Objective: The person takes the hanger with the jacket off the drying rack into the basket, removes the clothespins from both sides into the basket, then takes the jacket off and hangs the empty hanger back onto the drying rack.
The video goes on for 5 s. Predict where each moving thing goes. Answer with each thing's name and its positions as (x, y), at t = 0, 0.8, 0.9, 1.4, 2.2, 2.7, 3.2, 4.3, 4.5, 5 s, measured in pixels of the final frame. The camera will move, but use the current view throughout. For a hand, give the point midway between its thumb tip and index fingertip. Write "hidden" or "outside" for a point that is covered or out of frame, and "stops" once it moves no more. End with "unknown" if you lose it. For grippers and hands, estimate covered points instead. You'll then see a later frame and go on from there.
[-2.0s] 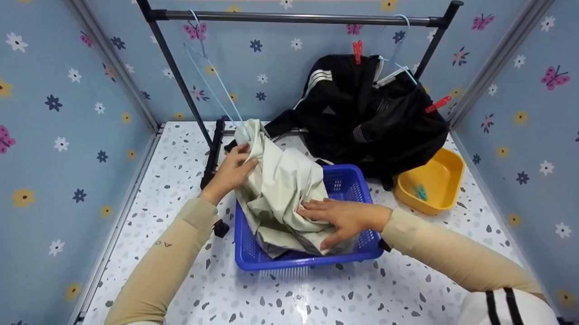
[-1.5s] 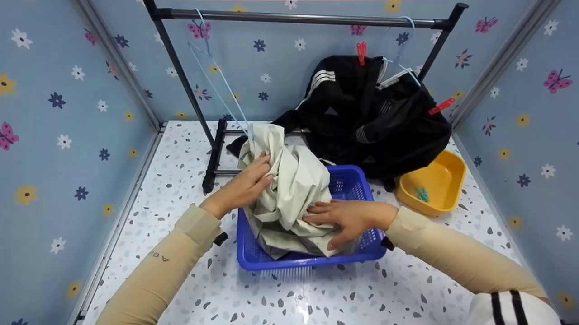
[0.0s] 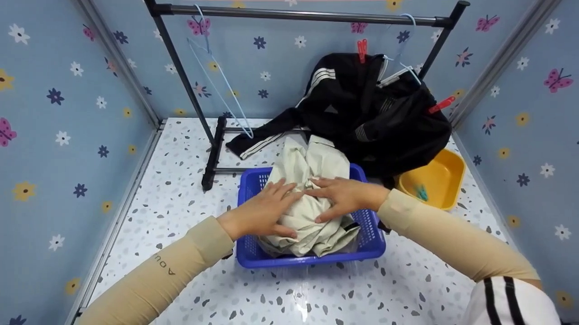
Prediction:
left hand: (294, 211) (290, 216) (289, 215) (305, 219) (288, 218) (271, 225) (284, 211) (285, 211) (284, 209) (274, 196)
right hand: (304, 201) (306, 215) (307, 209) (317, 141) (336, 152) (330, 173) (307, 215) (304, 152) (299, 141) (299, 150)

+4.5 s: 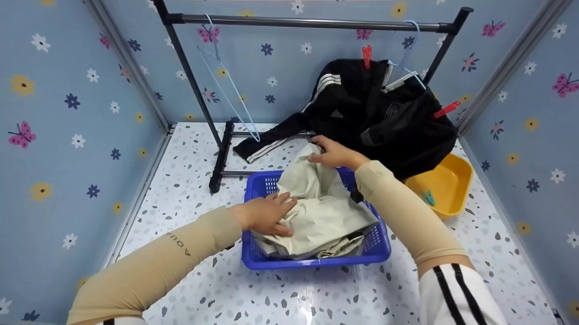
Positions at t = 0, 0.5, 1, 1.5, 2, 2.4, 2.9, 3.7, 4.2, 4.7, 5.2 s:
beige garment: (317, 209) (315, 208) (315, 223) (310, 226) (310, 226) (310, 226) (308, 226) (307, 225) (307, 226) (312, 214) (312, 214)
left hand: (289, 211) (280, 199) (290, 203) (291, 225) (292, 224) (292, 222) (291, 220) (278, 218) (279, 212) (260, 177) (249, 186)
right hand: (305, 145) (305, 153) (329, 205) (313, 216) (308, 225) unknown

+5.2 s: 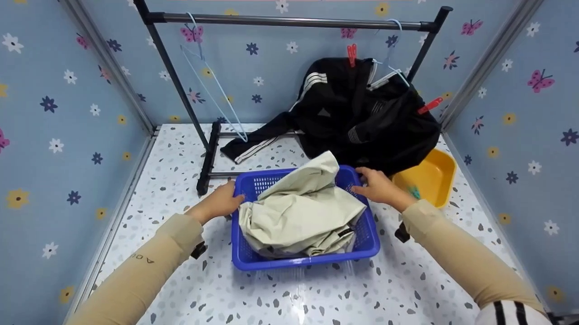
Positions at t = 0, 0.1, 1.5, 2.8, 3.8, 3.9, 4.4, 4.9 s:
right hand: (348, 175) (348, 175) (386, 117) (423, 102) (405, 105) (404, 104) (407, 98) (411, 92)

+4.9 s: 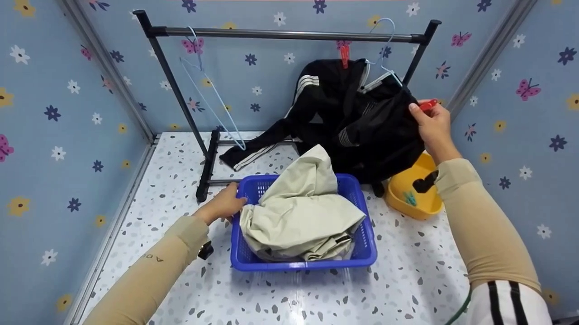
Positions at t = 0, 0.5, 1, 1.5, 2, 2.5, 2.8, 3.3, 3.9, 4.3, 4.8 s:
black jacket with white stripes: (356, 120) (356, 117) (354, 121) (350, 125) (341, 127) (331, 135) (328, 137) (323, 142) (314, 168) (310, 188) (307, 194)
light blue hanger: (381, 65) (381, 59) (375, 62) (363, 69) (350, 78) (336, 86) (332, 87) (329, 88) (321, 114) (313, 141) (306, 165)
red clothespin: (428, 105) (431, 100) (429, 103) (425, 107) (416, 111) (405, 114) (405, 113) (406, 115) (395, 140) (383, 166) (371, 185)
red clothespin: (345, 56) (343, 52) (336, 57) (323, 66) (306, 78) (289, 92) (285, 95) (280, 98) (272, 127) (269, 157) (264, 180)
left hand: (238, 189) (235, 180) (249, 165) (258, 132) (257, 109) (249, 102) (247, 109) (238, 116) (232, 147) (233, 175) (233, 196)
right hand: (404, 101) (406, 96) (406, 100) (400, 104) (392, 109) (381, 115) (381, 114) (381, 118) (373, 142) (364, 167) (357, 186)

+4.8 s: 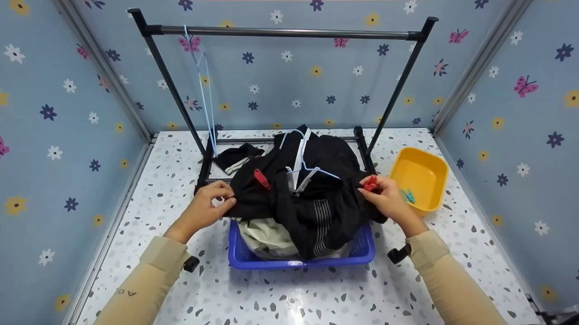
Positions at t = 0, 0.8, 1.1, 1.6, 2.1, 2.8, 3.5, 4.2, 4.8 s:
red clothespin: (369, 183) (368, 180) (369, 179) (367, 182) (372, 175) (398, 151) (413, 166) (404, 179) (398, 185)
left hand: (231, 195) (247, 192) stops
right hand: (354, 184) (354, 177) (357, 175) (360, 176) (368, 165) (386, 148) (401, 160) (394, 174) (389, 182)

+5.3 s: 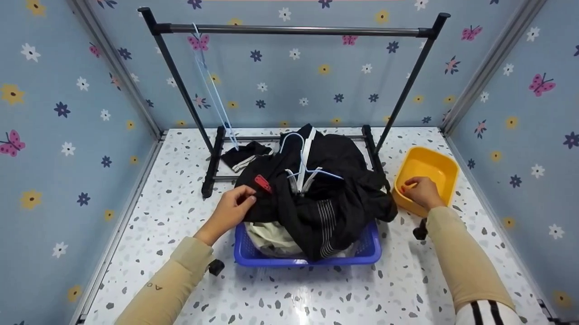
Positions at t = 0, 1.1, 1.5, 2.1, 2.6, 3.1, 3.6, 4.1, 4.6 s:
right hand: (397, 185) (399, 154) (384, 148) (357, 145) (331, 150) (305, 155) (282, 162) (265, 170) (257, 178)

